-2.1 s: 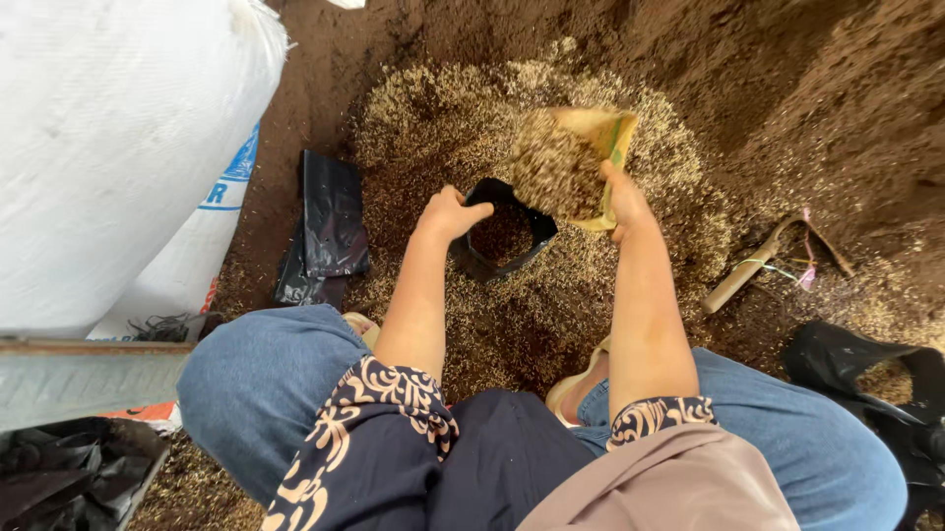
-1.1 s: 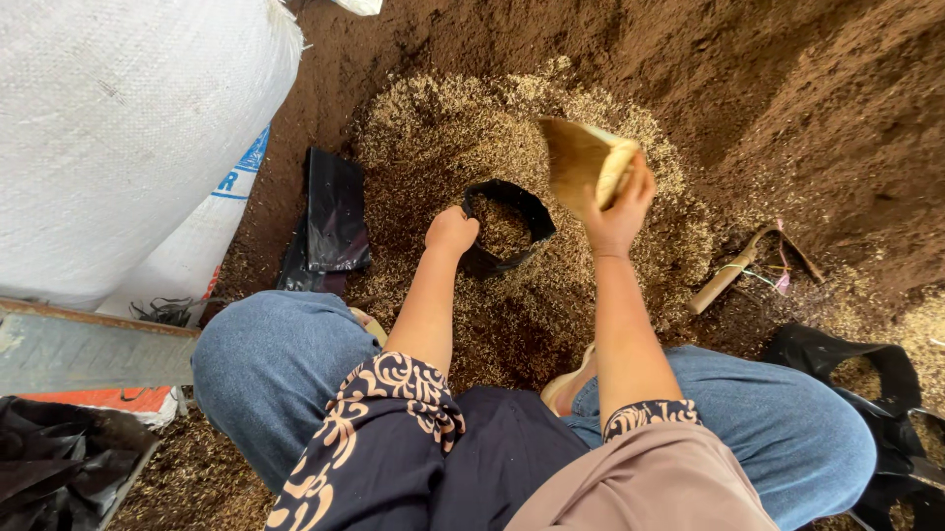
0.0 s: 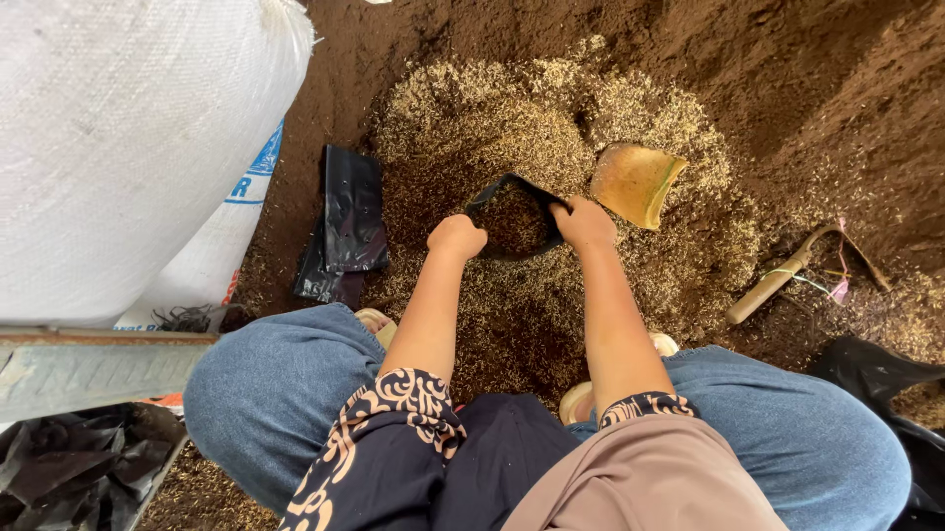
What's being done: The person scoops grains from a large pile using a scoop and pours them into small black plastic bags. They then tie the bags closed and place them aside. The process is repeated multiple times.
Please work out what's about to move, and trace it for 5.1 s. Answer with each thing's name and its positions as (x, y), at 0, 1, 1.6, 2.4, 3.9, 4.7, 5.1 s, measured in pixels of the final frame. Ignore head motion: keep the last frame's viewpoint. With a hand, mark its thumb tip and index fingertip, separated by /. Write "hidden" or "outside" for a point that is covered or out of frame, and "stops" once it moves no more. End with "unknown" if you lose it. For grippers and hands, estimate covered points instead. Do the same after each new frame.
open black plastic bag with grain mix: (515, 218) (510, 213) (512, 201) (526, 213) (513, 227) (539, 210) (525, 218)
left hand: (486, 225)/(472, 243) (481, 232)/(471, 246) (464, 184)/(471, 194) (498, 251)/(497, 255) (484, 199)/(480, 189) (566, 225)/(565, 221) (502, 225)/(495, 228)
right hand: (557, 209)/(569, 215) (554, 206)/(570, 219) (563, 194)/(561, 205) (513, 243)/(507, 216) (546, 211)/(549, 204) (576, 206)/(572, 213) (536, 216)/(542, 219)

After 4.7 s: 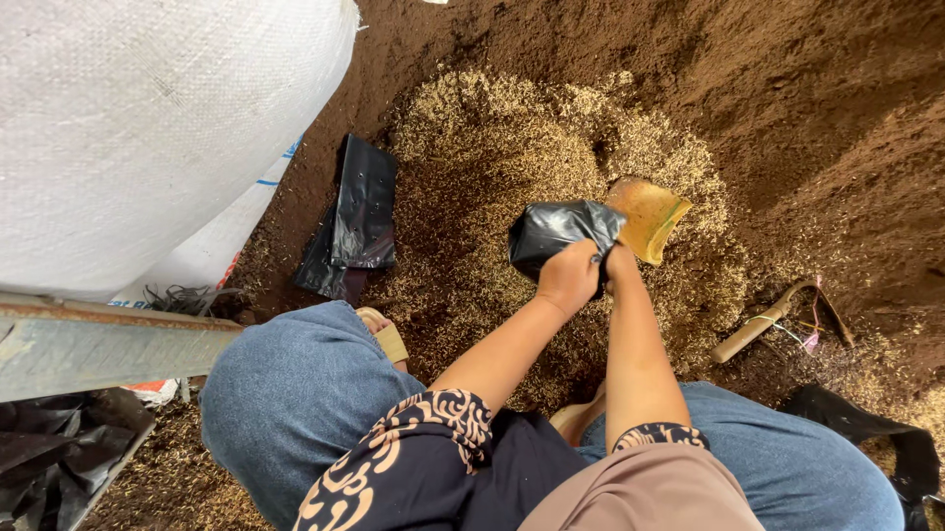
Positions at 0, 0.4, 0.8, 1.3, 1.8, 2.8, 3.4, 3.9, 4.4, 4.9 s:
open black plastic bag with grain mix: (558, 236) (546, 242) (557, 239) (560, 230) (564, 256) (556, 250) (545, 240) (559, 250) (689, 275) outside
left hand: (591, 259)/(590, 254) (523, 247)/(515, 248) (518, 250)/(517, 264) (528, 240)/(522, 213) (530, 224)/(520, 232) (536, 215)/(533, 217) (520, 255)/(499, 255) (520, 243)/(511, 245) (693, 225)/(679, 242) (694, 272)/(675, 285)
right hand: (595, 237)/(589, 243) (559, 243)/(563, 247) (536, 261)/(535, 263) (553, 242)/(546, 234) (613, 241)/(610, 234) (514, 251)/(522, 241) (581, 232)/(605, 230) (560, 278)/(582, 275) (720, 287)/(719, 278) outside

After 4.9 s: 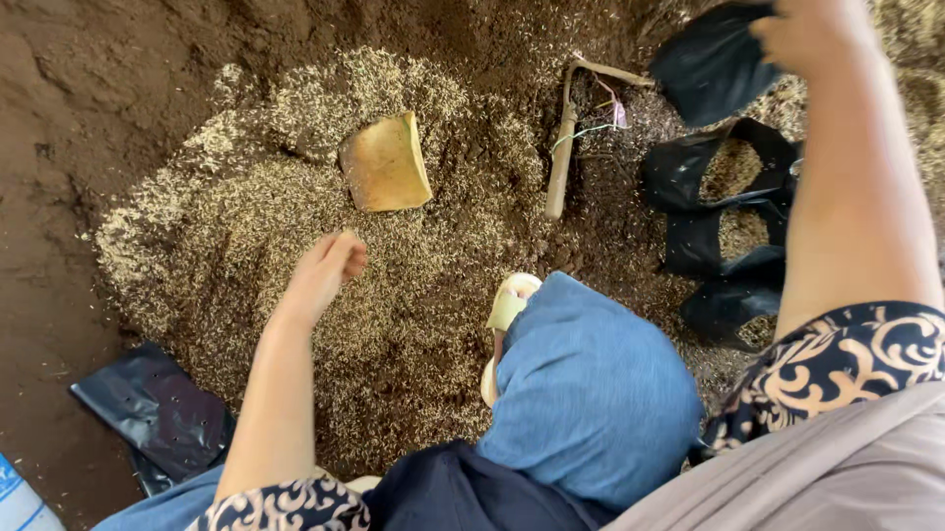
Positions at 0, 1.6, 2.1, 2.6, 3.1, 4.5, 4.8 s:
yellow plastic scoop: (385, 162) (385, 162) (393, 167) (360, 180) (347, 159) (365, 182) (365, 182)
folded stack of black plastic bags: (155, 410) (155, 410) (155, 410) (155, 410) (155, 410) (270, 304) (241, 330)
left hand: (352, 240)/(364, 255) (276, 362)/(270, 369) (278, 339)/(243, 355) (238, 341)/(217, 370) (195, 364)/(165, 373) (204, 329)/(226, 316) (193, 347)/(212, 334)

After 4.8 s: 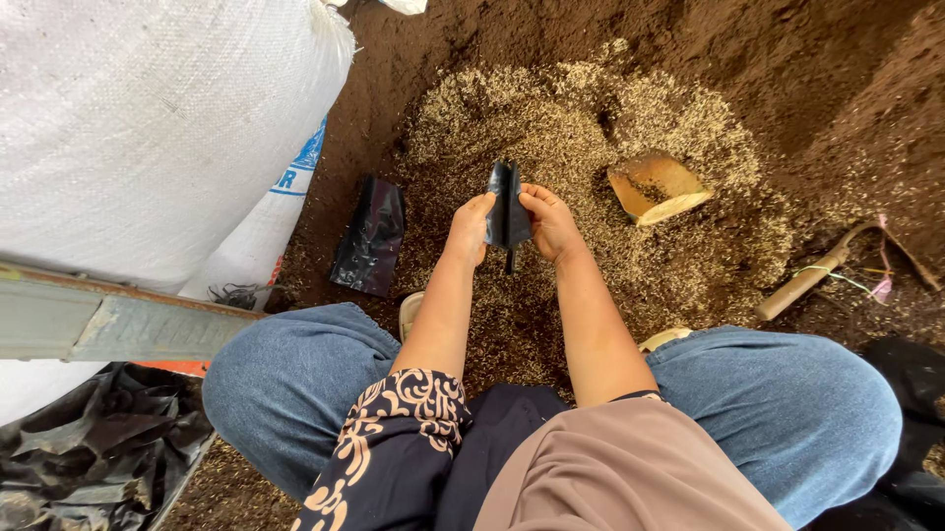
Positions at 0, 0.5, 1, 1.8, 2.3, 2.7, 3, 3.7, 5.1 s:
folded stack of black plastic bags: (506, 209) (477, 180) (487, 178) (501, 179) (536, 206) (598, 222) (386, 223) (388, 213) (388, 213)
flat empty black plastic bag: hidden hidden hidden hidden (500, 192) (464, 175) (454, 145) (537, 194) (521, 176)
left hand: (491, 192)/(503, 195) (481, 188)/(479, 174) (477, 186)/(476, 182) (496, 168)/(504, 174) (462, 187)/(479, 184) (399, 159)/(413, 143) (397, 124)/(411, 98) (472, 159)/(479, 159) (530, 194)/(531, 194)
right hand: (519, 193)/(515, 191) (496, 171)/(489, 172) (492, 172)/(484, 170) (501, 169)/(505, 174) (570, 188)/(563, 193) (638, 187)/(631, 190) (477, 193)/(479, 188) (604, 165)/(594, 161) (547, 195)/(539, 198)

